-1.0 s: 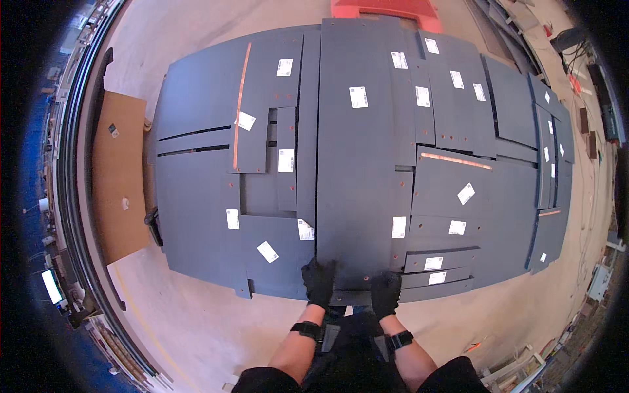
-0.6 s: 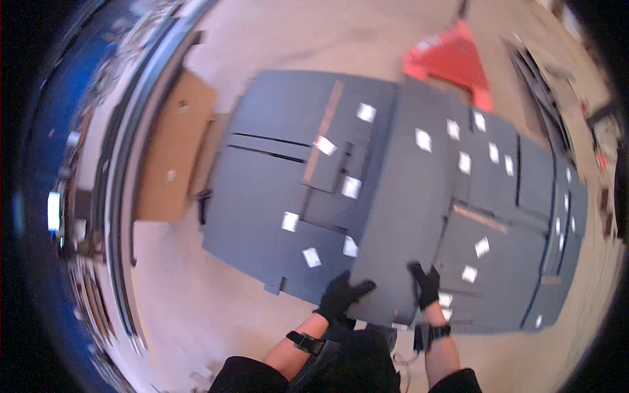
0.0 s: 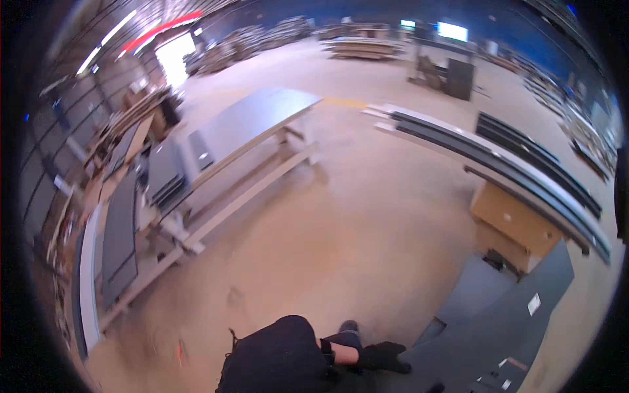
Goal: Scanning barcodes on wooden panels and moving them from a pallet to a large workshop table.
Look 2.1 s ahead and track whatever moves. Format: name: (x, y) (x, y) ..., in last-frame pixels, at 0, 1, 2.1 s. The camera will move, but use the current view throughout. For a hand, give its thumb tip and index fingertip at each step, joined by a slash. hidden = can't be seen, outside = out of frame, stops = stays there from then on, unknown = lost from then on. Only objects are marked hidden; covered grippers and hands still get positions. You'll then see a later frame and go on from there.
long dark gray wooden panel with white barcode label: (499, 336) (173, 185) (156, 162)
left hand: (407, 369)/(403, 347) (170, 227)/(174, 236) (151, 180)/(154, 189)
right hand: (436, 384)/(441, 383) (192, 209)/(200, 209) (167, 171)/(172, 172)

